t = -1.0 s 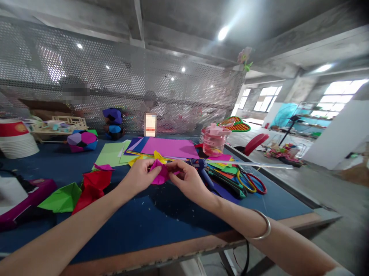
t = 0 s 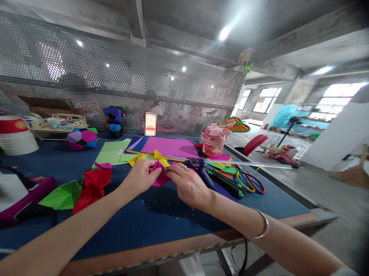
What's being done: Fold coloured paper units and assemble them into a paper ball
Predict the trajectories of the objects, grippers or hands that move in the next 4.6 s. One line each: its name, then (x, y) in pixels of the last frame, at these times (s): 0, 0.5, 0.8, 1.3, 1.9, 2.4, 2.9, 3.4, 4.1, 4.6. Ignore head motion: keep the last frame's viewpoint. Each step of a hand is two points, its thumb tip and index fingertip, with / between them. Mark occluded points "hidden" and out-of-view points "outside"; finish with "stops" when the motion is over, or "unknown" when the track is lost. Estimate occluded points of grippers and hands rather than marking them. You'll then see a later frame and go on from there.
magenta folded paper unit: (161, 176) (161, 176) (165, 176) (165, 177) (166, 177) (167, 177) (167, 178) (173, 181) (174, 180) (176, 175)
left hand: (163, 168)/(164, 173) (165, 169)/(164, 175) (165, 168)/(164, 174) (165, 170)/(161, 177) (164, 180)/(162, 182) (164, 180)/(162, 181) (167, 180)/(166, 182) (169, 177)/(172, 178) (163, 182)/(170, 172) (162, 186)/(171, 178)
right hand: (176, 178)/(163, 179) (177, 180)/(163, 177) (175, 166)/(169, 167) (169, 171)/(170, 178) (172, 174)/(171, 177) (172, 174)/(172, 177) (172, 174)/(173, 177) (174, 175)/(174, 178) (174, 173)/(172, 174) (180, 177)/(177, 165)

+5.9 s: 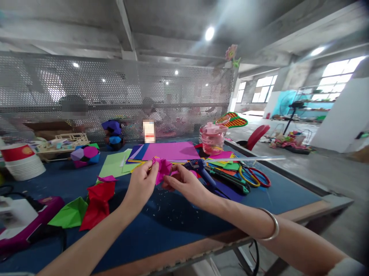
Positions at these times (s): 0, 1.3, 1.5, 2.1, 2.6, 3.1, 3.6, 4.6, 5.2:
magenta folded paper unit: (163, 169) (169, 184) (168, 186) (166, 183) (160, 179) (159, 180) (161, 181) stops
dark blue hot glue gun: (198, 166) (198, 166) (198, 166) (198, 166) (196, 167) (196, 157) (190, 179) stops
left hand: (160, 163)/(156, 175) (167, 175)/(167, 177) (170, 177)/(169, 175) (170, 177)/(168, 176) (162, 175)/(162, 174) (160, 175)/(160, 175) (160, 176)/(157, 182) stops
right hand: (164, 176)/(166, 173) (172, 179)/(172, 176) (172, 177)/(170, 176) (173, 170)/(171, 174) (202, 175)/(210, 177) (189, 164)/(192, 169) (185, 185)/(188, 184) (184, 189)/(191, 189) (185, 188)/(192, 190)

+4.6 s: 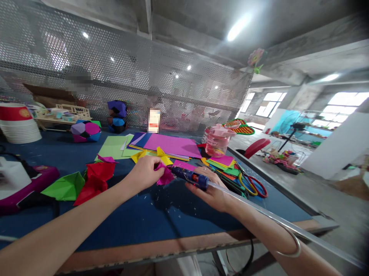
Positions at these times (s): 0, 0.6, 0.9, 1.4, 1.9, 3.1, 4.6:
dark blue hot glue gun: (194, 178) (194, 177) (195, 176) (201, 164) (203, 166) (207, 164) (207, 164)
right hand: (188, 184)/(194, 186) (188, 183)/(195, 187) (189, 181)/(193, 183) (194, 170)/(201, 177) (195, 171)/(203, 176) (177, 171)/(169, 167) (175, 169)/(170, 171)

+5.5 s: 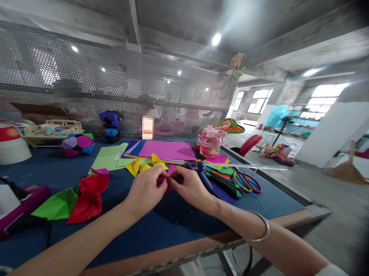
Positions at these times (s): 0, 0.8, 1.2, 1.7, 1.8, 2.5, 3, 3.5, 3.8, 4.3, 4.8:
magenta folded paper unit: (168, 182) (167, 186) (162, 179) (164, 184) (167, 180) (168, 184) (166, 180) (164, 177) (162, 177) (158, 176) (159, 178)
dark blue hot glue gun: (198, 167) (198, 167) (198, 167) (198, 167) (198, 167) (198, 167) (198, 167) (198, 168) (196, 168) (189, 159) (184, 179)
left hand: (163, 179)/(167, 180) (163, 180)/(168, 181) (157, 172)/(158, 170) (162, 183)/(166, 178) (167, 182)/(171, 177) (166, 178)/(165, 185) (164, 178)/(164, 180) (163, 176)/(164, 177) (162, 175)/(163, 176) (157, 174)/(159, 175) (156, 174)/(156, 180)
right hand: (169, 180)/(171, 184) (170, 181)/(169, 185) (165, 182)/(172, 187) (173, 182)/(170, 183) (174, 179)/(170, 178) (172, 175)/(170, 178) (174, 170)/(171, 170) (206, 179)/(208, 174) (191, 178)/(192, 175) (185, 168)/(186, 172) (181, 184)/(184, 184)

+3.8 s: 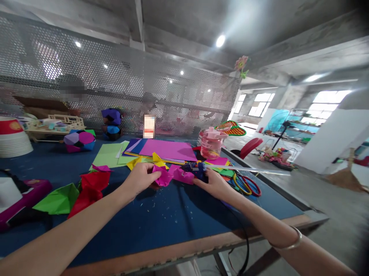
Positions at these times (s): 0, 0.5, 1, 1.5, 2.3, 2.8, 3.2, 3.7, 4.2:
magenta folded paper unit: (163, 176) (159, 175) (160, 177) (161, 179) (159, 176) (159, 174) (160, 175) (164, 179) (163, 185)
dark blue hot glue gun: (197, 169) (190, 160) (185, 179) (183, 182) (183, 181) (194, 167) stops
left hand: (163, 174)/(163, 175) (158, 173)/(160, 174) (157, 173)/(157, 179) (157, 174)/(157, 180) (157, 172)/(154, 179) (157, 172)/(158, 174) (159, 173)/(160, 175) (163, 178)/(164, 179) (162, 182)/(162, 185)
right hand: (192, 179)/(193, 175) (186, 168)/(187, 172) (182, 184)/(185, 185) (182, 186)/(183, 187) (182, 185)/(186, 187) (189, 173)/(194, 180) (194, 177)/(198, 180) (194, 192)/(196, 201) (165, 175)/(170, 181)

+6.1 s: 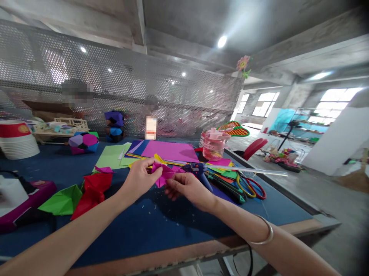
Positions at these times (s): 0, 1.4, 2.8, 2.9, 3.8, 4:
magenta folded paper unit: (163, 175) (119, 169) stops
left hand: (163, 168)/(163, 171) (169, 173)/(166, 171) (168, 176)/(168, 173) (169, 177)/(168, 176) (170, 173)/(166, 177) (168, 173)/(165, 175)
right hand: (166, 180)/(167, 190) (169, 179)/(170, 189) (169, 183)/(165, 175) (168, 185)/(164, 178) (169, 182)/(171, 186) (174, 178)/(168, 180)

